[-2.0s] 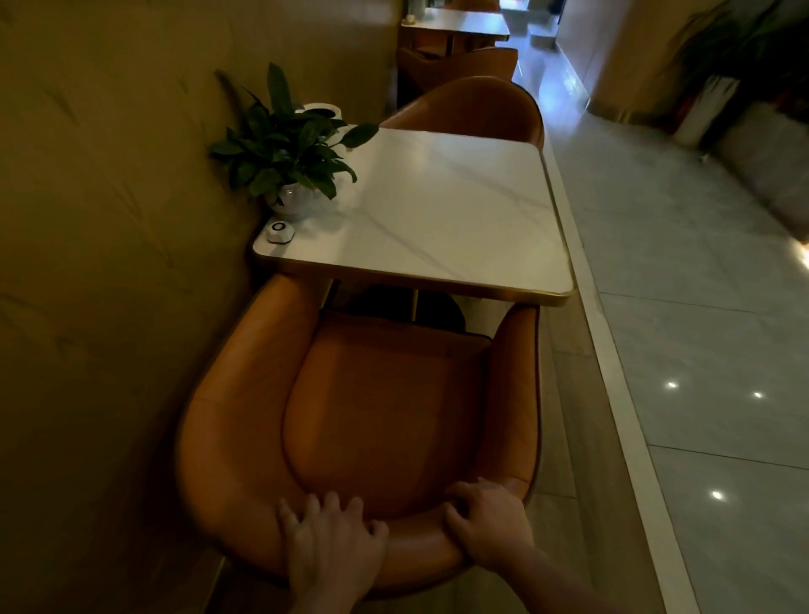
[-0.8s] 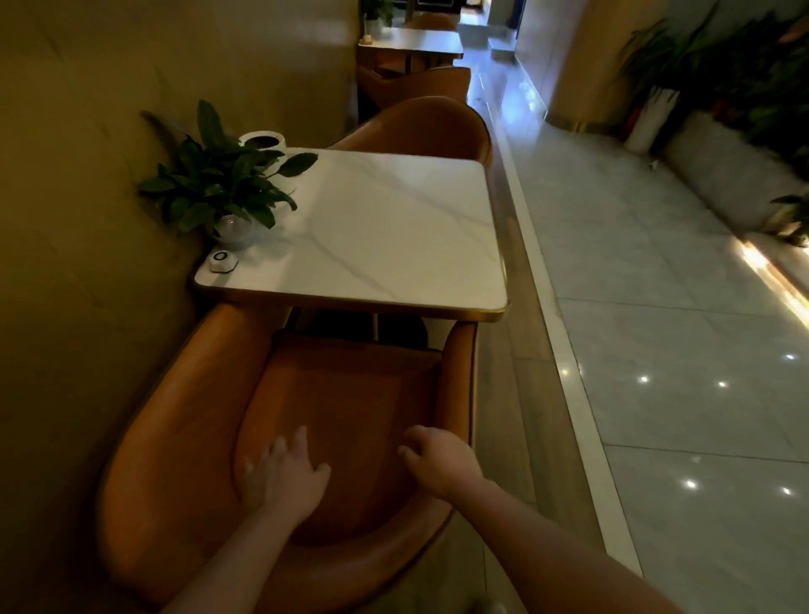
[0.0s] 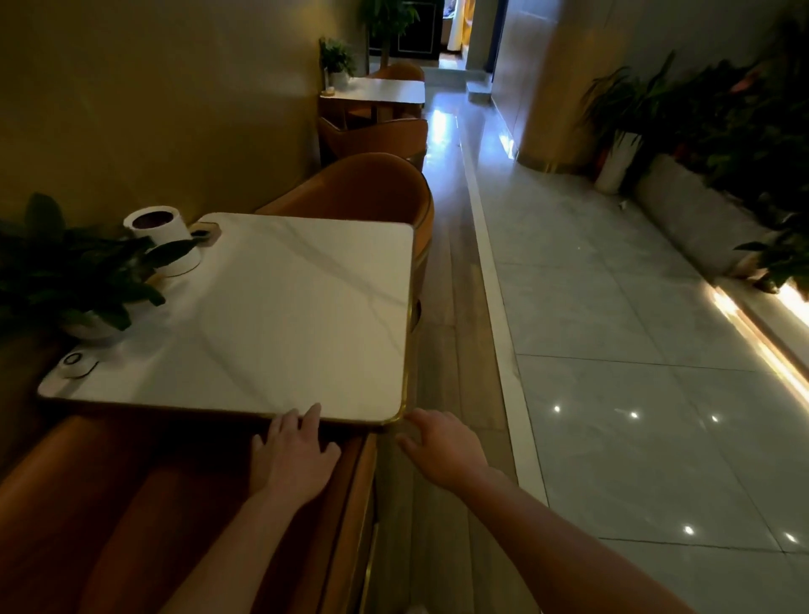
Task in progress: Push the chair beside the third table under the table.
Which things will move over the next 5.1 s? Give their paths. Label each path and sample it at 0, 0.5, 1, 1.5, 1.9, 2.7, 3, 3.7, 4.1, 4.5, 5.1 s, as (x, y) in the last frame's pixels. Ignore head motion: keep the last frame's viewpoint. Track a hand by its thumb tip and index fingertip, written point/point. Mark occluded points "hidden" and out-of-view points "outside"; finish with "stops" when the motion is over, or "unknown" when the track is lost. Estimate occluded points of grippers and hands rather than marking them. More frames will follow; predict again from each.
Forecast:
orange leather tub chair: (360, 196) (360, 196) (360, 196) (360, 196) (360, 196) (360, 196) (360, 196) (367, 200) (366, 200) (359, 203) (343, 211)
left hand: (332, 434)/(311, 395) (394, 329)/(377, 306) (439, 263)/(422, 249) (453, 215)/(437, 207) (438, 182)/(422, 177) (412, 164)/(400, 169) (392, 163)/(385, 170) (389, 159)/(392, 171) (387, 155)/(390, 170) (375, 155)/(377, 170) (364, 155)/(364, 172)
right hand: (396, 430)/(398, 414) (445, 322)/(449, 314) (481, 248)/(479, 241) (483, 201)/(478, 197) (458, 168)/(453, 166) (412, 145)/(409, 148) (389, 151)/(385, 156) (379, 155)/(379, 163) (377, 158)/(377, 163) (363, 158)/(363, 165) (337, 164)/(336, 171)

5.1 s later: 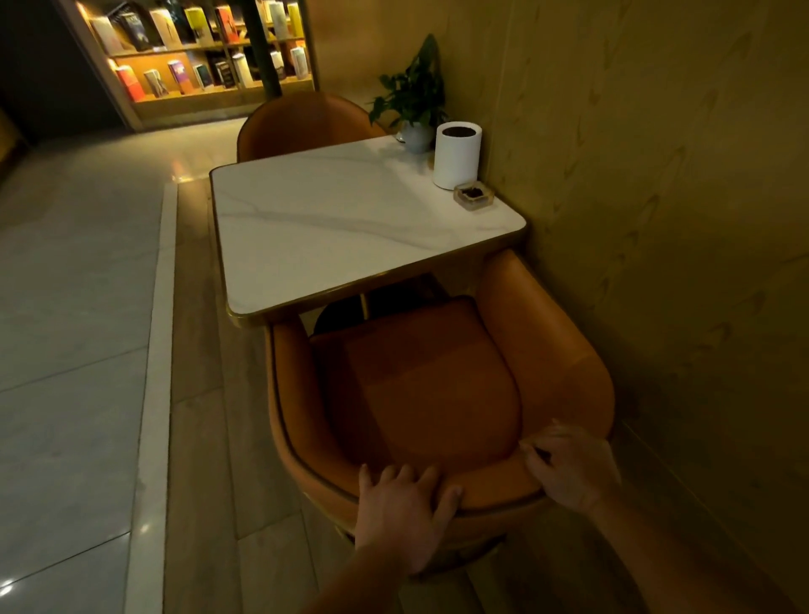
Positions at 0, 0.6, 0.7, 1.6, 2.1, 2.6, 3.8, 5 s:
orange leather tub chair: (427, 390) (442, 377) (443, 376) (453, 371) (450, 363) (449, 360) (467, 361) (452, 350)
left hand: (458, 482)/(440, 471) (509, 450)/(482, 448) (513, 446)/(485, 443) (522, 434)/(494, 411) (520, 417)/(493, 417) (519, 417)/(490, 416) (508, 399)/(471, 400) (474, 399)/(438, 383)
right hand: (525, 440)/(519, 442) (560, 412)/(554, 411) (561, 406)/(556, 407) (560, 390)/(551, 393) (555, 382)/(551, 395) (550, 374)/(546, 373) (551, 374)/(544, 371) (510, 372)/(503, 352)

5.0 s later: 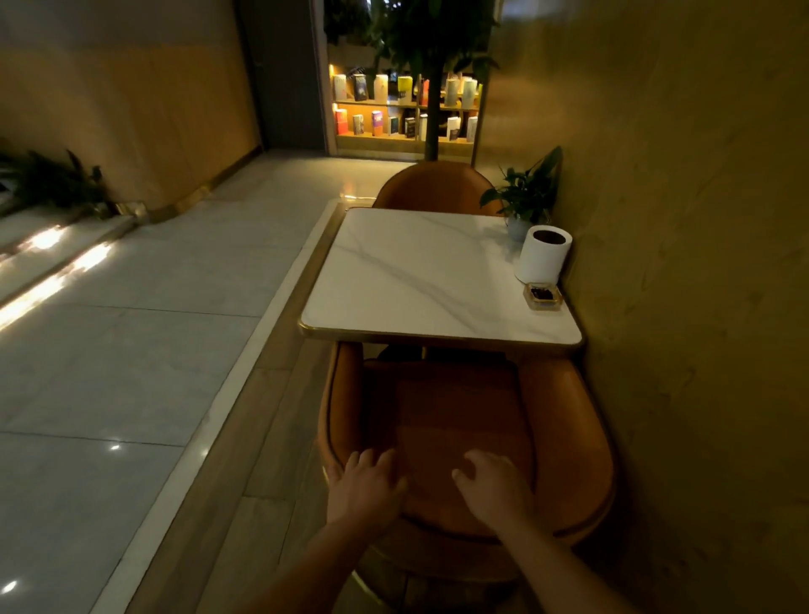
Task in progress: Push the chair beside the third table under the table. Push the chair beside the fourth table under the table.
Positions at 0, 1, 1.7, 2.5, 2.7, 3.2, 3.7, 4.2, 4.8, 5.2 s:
left hand: (402, 469)/(390, 443) (73, 469)/(38, 430) outside unknown
right hand: (450, 463)/(461, 446) (120, 420)/(141, 391) outside unknown

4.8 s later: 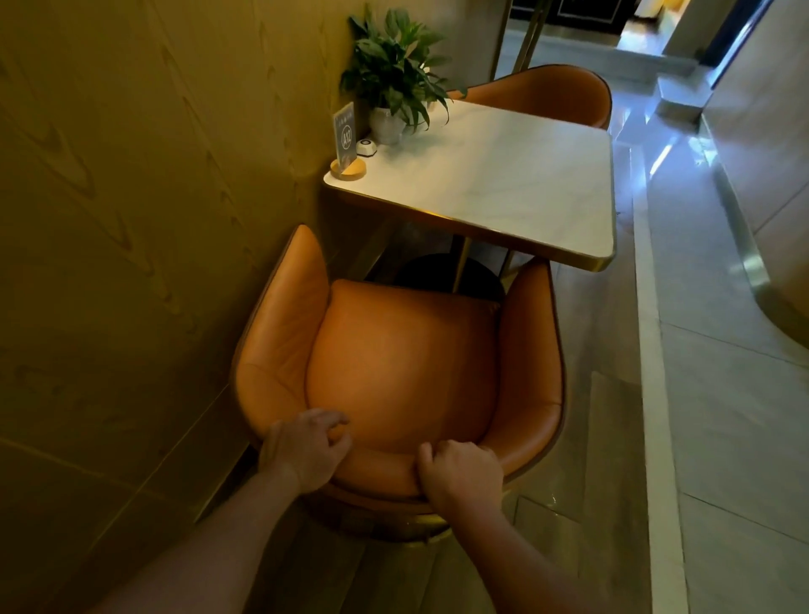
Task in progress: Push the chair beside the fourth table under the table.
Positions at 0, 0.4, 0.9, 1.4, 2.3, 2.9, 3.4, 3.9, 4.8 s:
orange leather tub chair: (404, 370) (400, 357) (391, 337) (382, 328) (386, 333) (385, 334) (386, 335) (387, 338) (393, 344)
left hand: (348, 424)/(347, 415) (333, 404)/(333, 393) (317, 366)/(320, 358) (312, 352)/(318, 346) (318, 361)/(314, 370) (320, 364)/(322, 366) (322, 364)/(325, 363) (323, 364)/(324, 364) (317, 368)/(315, 376)
right hand: (428, 438)/(438, 470) (410, 432)/(409, 454) (387, 408)/(384, 419) (362, 370)/(371, 399) (375, 370)/(386, 396) (372, 373)/(384, 399) (374, 375)/(387, 396) (375, 378)/(385, 407) (373, 389)/(386, 418)

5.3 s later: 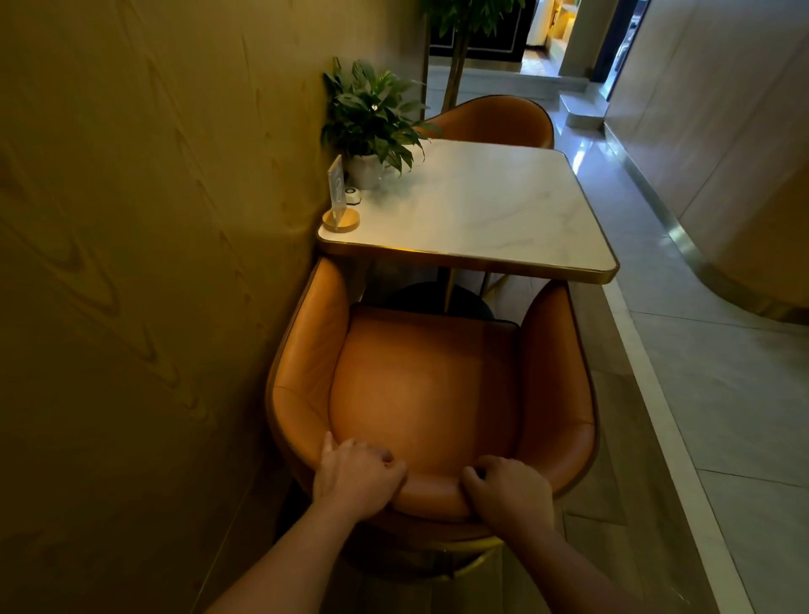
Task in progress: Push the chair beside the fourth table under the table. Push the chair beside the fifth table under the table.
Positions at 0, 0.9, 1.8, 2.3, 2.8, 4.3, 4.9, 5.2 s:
orange leather tub chair: (430, 396) (427, 394) (493, 185) stops
left hand: (401, 456)/(390, 461) (402, 455)/(391, 443) (528, 443)/(501, 391) (681, 375)/(644, 329) (706, 278)/(676, 248) (624, 126)/(607, 122) (574, 108)/(559, 108) (550, 107)/(535, 109)
right hand: (467, 464)/(485, 490) (465, 465)/(484, 496) (640, 444)/(634, 431) (801, 349)/(786, 331) (789, 265)/(775, 254) (643, 111)/(635, 111) (586, 91)/(579, 95) (553, 89)/(546, 93)

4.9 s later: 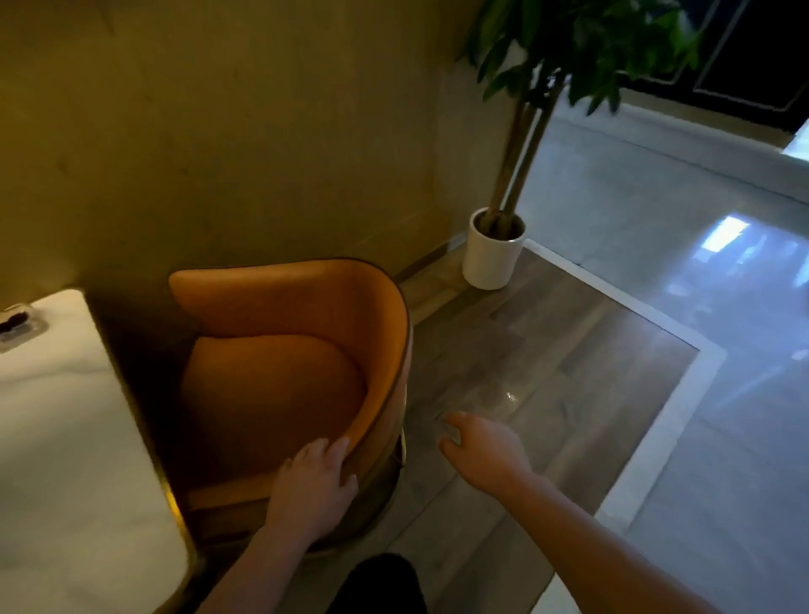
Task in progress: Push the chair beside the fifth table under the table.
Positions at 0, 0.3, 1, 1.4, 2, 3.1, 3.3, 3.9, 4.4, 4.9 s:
orange leather tub chair: (284, 386) (284, 386) (299, 358) (311, 349) (314, 350) (325, 327) (319, 328) (307, 327) (301, 326) (291, 328)
left hand: (357, 465)/(347, 428) (379, 392)/(361, 371) (374, 322)/(363, 339) (381, 322)/(379, 344) (383, 327)/(384, 350) (397, 288)/(393, 307) (392, 281)/(383, 307) (375, 268)/(372, 295) (365, 265)/(370, 290) (351, 263)/(353, 288)
right hand: (439, 430)/(441, 419) (429, 346)/(426, 342) (371, 287)/(371, 292) (375, 286)/(381, 294) (375, 294)/(384, 292) (364, 252)/(367, 258) (358, 244)/(357, 257) (340, 256)/(338, 261) (324, 248)/(319, 252) (311, 247)/(307, 253)

